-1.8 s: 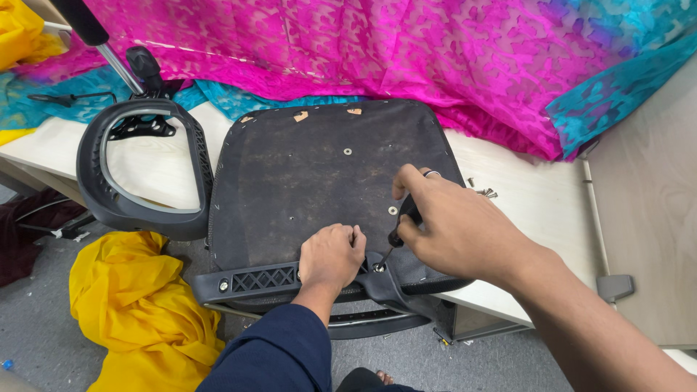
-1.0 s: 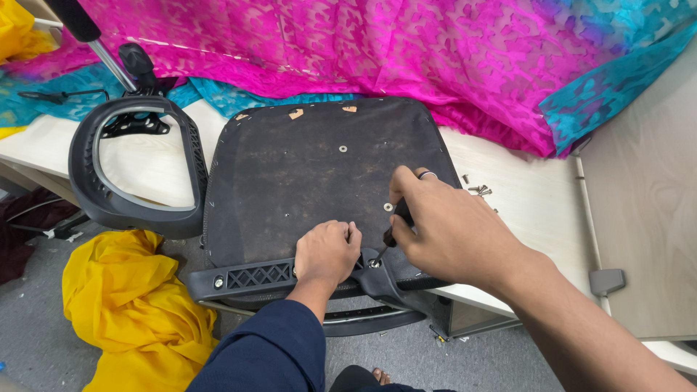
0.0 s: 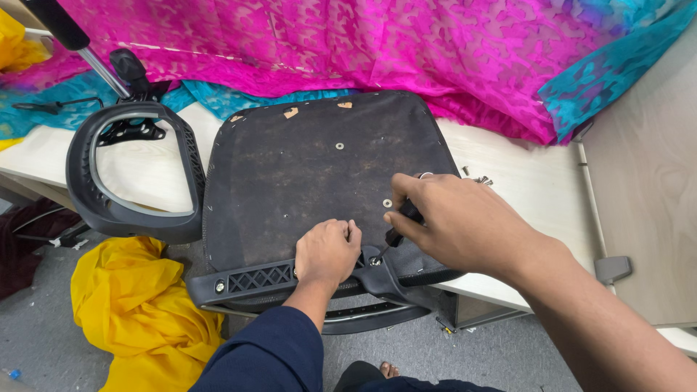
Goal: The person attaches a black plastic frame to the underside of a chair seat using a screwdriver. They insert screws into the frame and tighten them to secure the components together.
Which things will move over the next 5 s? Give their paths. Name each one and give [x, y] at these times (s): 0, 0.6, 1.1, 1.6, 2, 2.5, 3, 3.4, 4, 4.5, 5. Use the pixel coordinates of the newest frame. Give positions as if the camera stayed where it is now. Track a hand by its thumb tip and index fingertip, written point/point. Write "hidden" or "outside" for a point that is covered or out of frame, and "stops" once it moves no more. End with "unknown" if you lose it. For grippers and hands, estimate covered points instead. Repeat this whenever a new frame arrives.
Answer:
right hand: [397, 221]/[412, 211] [402, 226]/[404, 196] [407, 232]/[397, 196] [392, 231]/[395, 204] [394, 238]/[390, 194] [393, 219]/[395, 198] [381, 208]/[391, 202] [384, 211]/[393, 201] [407, 206]/[413, 179] [390, 219]/[397, 195] [399, 225]/[413, 205]

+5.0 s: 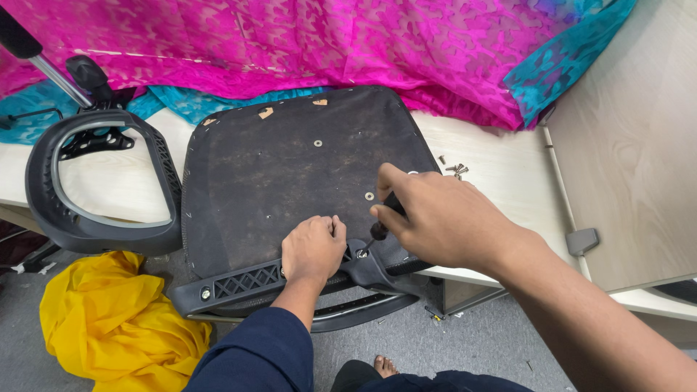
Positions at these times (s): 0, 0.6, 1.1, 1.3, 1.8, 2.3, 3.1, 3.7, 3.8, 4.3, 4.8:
right hand: [380, 218]/[393, 197] [388, 216]/[391, 177] [376, 224]/[381, 202] [367, 216]/[386, 203] [371, 213]/[380, 195] [381, 234]/[385, 208] [365, 223]/[386, 214] [379, 212]/[379, 178] [376, 210]/[386, 190] [361, 223]/[377, 205] [377, 201]/[394, 191]

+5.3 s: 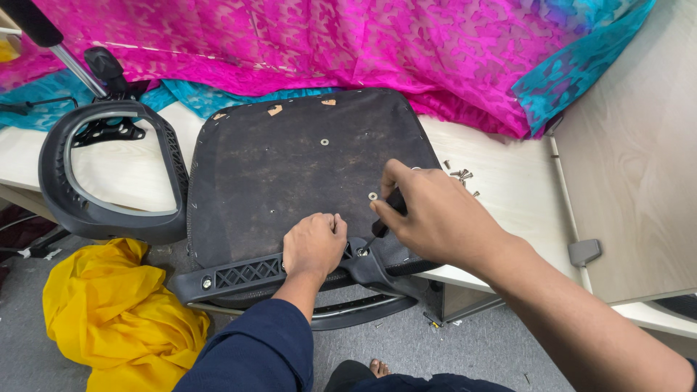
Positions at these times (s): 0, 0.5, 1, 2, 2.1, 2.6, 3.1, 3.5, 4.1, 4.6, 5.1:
black-handled screwdriver: [386, 219] [388, 217] [387, 218] [378, 222] [379, 220] [380, 212] [382, 217] [389, 220] [382, 234] [381, 241] [379, 248]
left hand: [338, 216]/[333, 241] [339, 216]/[333, 239] [338, 216]/[332, 241] [339, 216]/[333, 241] [340, 216]/[332, 240] [341, 215]/[335, 239] [343, 215]/[336, 238] [343, 212]/[336, 236] [354, 223]/[336, 238] [339, 309]/[353, 234] [325, 283]/[352, 233]
right hand: [379, 205]/[394, 198] [381, 203]/[408, 195] [385, 202]/[401, 188] [373, 214]/[385, 203] [370, 195]/[388, 195] [371, 190]/[388, 185] [370, 202]/[392, 198] [405, 232]/[391, 218] [398, 233]/[407, 230] [393, 249]/[406, 247] [396, 248]/[409, 244]

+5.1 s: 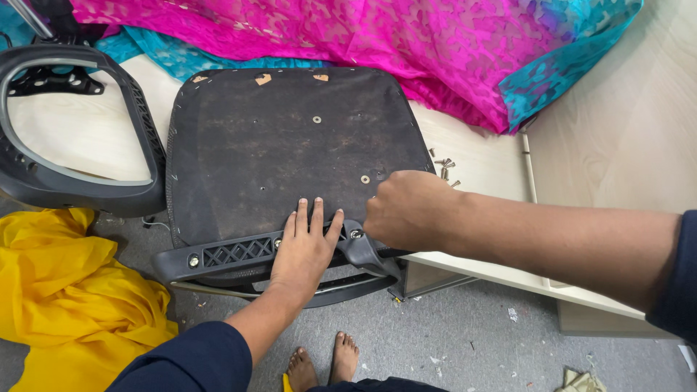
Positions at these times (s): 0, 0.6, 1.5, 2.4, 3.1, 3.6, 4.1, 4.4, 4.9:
black-handled screwdriver: [371, 225] [375, 221] [378, 223] [366, 232] [383, 222] [385, 215] [381, 219] [375, 211] [381, 205]
left hand: [307, 258]/[338, 209] [306, 262]/[336, 211] [310, 259]/[341, 207] [316, 251]/[339, 201] [346, 271]/[337, 206] [373, 231]/[365, 221] [370, 233]/[364, 223] [373, 242]/[367, 226] [370, 234]/[365, 229]
right hand: [389, 226]/[401, 224] [383, 222]/[397, 225] [397, 220]/[390, 206] [390, 235]/[398, 232] [382, 221]/[387, 221] [398, 222]/[391, 201] [397, 223]/[395, 206] [392, 214]/[400, 201] [381, 206]/[393, 200]

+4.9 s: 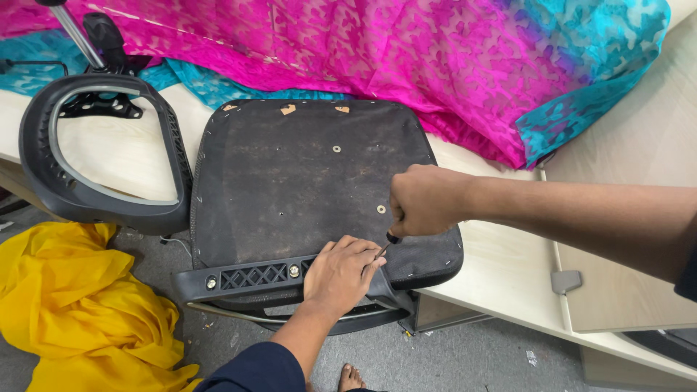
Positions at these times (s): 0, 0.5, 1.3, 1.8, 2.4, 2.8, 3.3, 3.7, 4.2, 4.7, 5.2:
black-handled screwdriver: [394, 234] [401, 230] [418, 222] [410, 230] [409, 231] [402, 228] [378, 231] [376, 230] [345, 231] [328, 237] [329, 238]
left hand: [382, 262]/[377, 256] [382, 261]/[379, 250] [387, 260]/[386, 238] [375, 265]/[382, 237] [317, 289]/[304, 245] [309, 285]/[303, 248] [315, 281]/[308, 247] [314, 283]/[306, 249] [273, 277]/[268, 248] [231, 259]/[238, 249] [269, 266]/[273, 258]
right hand: [394, 235]/[406, 229] [410, 244]/[389, 223] [428, 235]/[410, 214] [411, 237]/[417, 230] [403, 228]/[418, 224] [396, 225]/[414, 222] [370, 226]/[389, 224] [369, 224]/[389, 224] [340, 228]/[360, 223] [324, 233]/[344, 229] [324, 235]/[345, 232]

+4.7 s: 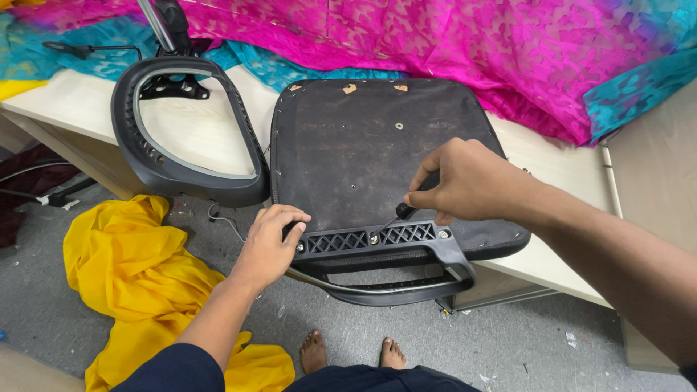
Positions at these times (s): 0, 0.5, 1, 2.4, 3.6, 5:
black-handled screwdriver: [409, 206] [411, 207] [411, 208] [395, 207] [409, 214] [386, 211]
left hand: [300, 229]/[305, 220] [340, 236]/[342, 228] [373, 243]/[374, 234] [379, 247]/[374, 236] stops
right hand: [408, 201]/[424, 199] [408, 203]/[425, 202] [409, 206]/[426, 205] [398, 205]/[406, 170] [409, 198]/[419, 195] [383, 194]/[393, 190]

